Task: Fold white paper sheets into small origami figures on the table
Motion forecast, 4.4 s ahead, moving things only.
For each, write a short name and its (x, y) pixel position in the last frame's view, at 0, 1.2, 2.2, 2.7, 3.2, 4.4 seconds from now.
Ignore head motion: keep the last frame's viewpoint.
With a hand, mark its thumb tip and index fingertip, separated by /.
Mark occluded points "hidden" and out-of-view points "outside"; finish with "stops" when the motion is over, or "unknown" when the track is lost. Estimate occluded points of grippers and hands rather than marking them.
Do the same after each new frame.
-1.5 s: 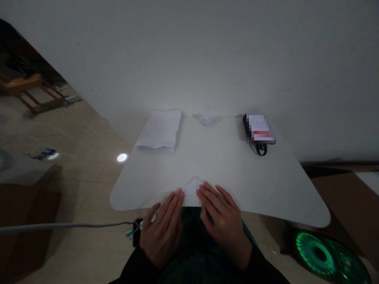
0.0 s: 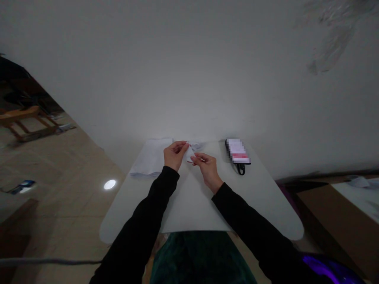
left hand: (190, 144)/(187, 143) (193, 158)/(188, 150) (194, 162)/(188, 160) (195, 165)/(187, 160) (193, 162)/(187, 158) (186, 154)/(188, 153)

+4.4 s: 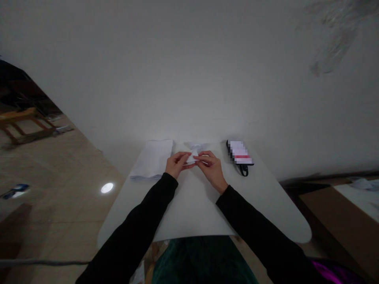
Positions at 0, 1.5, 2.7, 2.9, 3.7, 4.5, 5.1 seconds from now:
folded white paper origami figure: (192, 158) (197, 163) (197, 162) (198, 161) (196, 156) (194, 163) (196, 165)
left hand: (188, 156)/(190, 155) (198, 163)/(194, 160) (198, 161)/(193, 159) (198, 160)/(193, 160) (197, 159)/(189, 162) (194, 158)/(191, 159) (198, 163)/(194, 162)
right hand: (197, 162)/(194, 158) (198, 157)/(196, 156) (197, 159)/(197, 163) (198, 157)/(198, 161) (199, 156)/(200, 163) (197, 159)/(195, 162) (198, 158)/(198, 159)

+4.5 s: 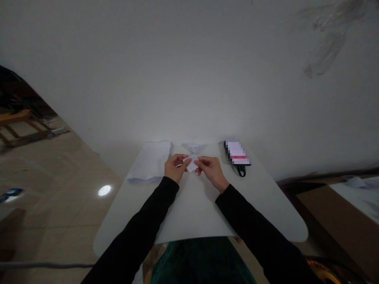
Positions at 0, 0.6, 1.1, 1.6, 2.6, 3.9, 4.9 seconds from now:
folded white paper origami figure: (192, 164) (193, 166) (193, 168) (191, 170) (191, 174) (189, 174) (191, 178)
left hand: (192, 159)/(188, 160) (196, 164)/(192, 163) (194, 162)/(193, 162) (191, 169)/(190, 170) (190, 176)/(192, 176) (191, 175)/(191, 175) (193, 178)/(191, 178)
right hand: (194, 160)/(193, 163) (196, 159)/(195, 160) (191, 165)/(193, 169) (192, 169)/(192, 169) (195, 170)/(195, 171) (194, 171)/(194, 172) (197, 176)/(192, 176)

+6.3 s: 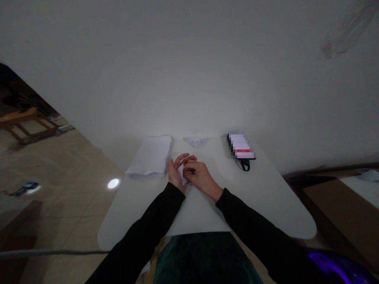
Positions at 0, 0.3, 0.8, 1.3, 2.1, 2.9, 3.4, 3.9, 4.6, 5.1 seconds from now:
folded white paper origami figure: (184, 174) (184, 172) (187, 175) (189, 168) (197, 169) (198, 162) (194, 166) (191, 164) (192, 172) (191, 172)
left hand: (174, 158)/(188, 157) (173, 157)/(187, 158) (179, 154)/(195, 159) (186, 155)/(193, 157) (191, 163)/(190, 159) (190, 163)/(192, 159) (189, 165)/(187, 162) (194, 164)/(189, 155) (193, 162)/(189, 156) (192, 162)/(192, 161)
right hand: (186, 173)/(186, 177) (186, 174)/(186, 176) (183, 173)/(187, 177) (190, 170)/(190, 171) (192, 162)/(191, 165) (197, 162)/(195, 162) (196, 164)/(192, 165) (194, 164)/(188, 163) (193, 164)/(193, 162) (192, 163)/(193, 163)

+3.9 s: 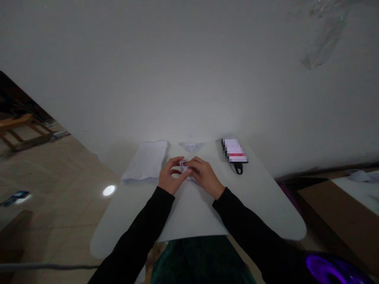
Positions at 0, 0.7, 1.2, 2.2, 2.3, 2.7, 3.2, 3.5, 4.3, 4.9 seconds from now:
folded white paper origami figure: (186, 169) (187, 177) (187, 176) (187, 173) (188, 171) (187, 168) (189, 167) (188, 169) (190, 177) (189, 171)
left hand: (189, 169)/(184, 160) (188, 166)/(185, 161) (188, 166)/(187, 165) (190, 168)/(188, 168) (191, 169)/(189, 168) (186, 167)/(185, 167) (190, 172)/(189, 164) (186, 168)/(188, 163) (187, 168)/(188, 168) (188, 165)/(190, 170)
right hand: (189, 169)/(183, 167) (188, 168)/(188, 166) (188, 167)/(188, 168) (191, 165)/(194, 169) (193, 163)/(195, 167) (189, 169)/(189, 171) (192, 166)/(192, 170) (190, 166)/(191, 171) (191, 168)/(189, 168) (190, 168)/(188, 167)

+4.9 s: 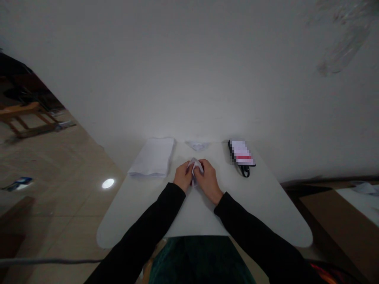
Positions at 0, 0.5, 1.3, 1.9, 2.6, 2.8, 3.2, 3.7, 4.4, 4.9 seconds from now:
folded white paper origami figure: (196, 170) (196, 164) (190, 159) (200, 158) (215, 148) stops
flat white paper sheet: (153, 156) (153, 156) (153, 156) (153, 156) (153, 156) (153, 156) (153, 156) (153, 155) (151, 153) (140, 142)
left hand: (195, 164)/(196, 169) (199, 167)/(194, 166) (194, 165)/(187, 157) (200, 158)/(201, 157) (201, 159)/(199, 155) (190, 153)/(191, 148) (166, 154)/(152, 150) (171, 155)/(156, 152) (163, 158)/(162, 159) (143, 137)/(146, 137)
right hand: (197, 166)/(195, 165) (198, 166)/(201, 171) (198, 170)/(198, 164) (206, 165)/(204, 164) (224, 150)/(221, 148) (223, 150)/(219, 144) (209, 162)/(204, 162) (201, 169)/(196, 172) stops

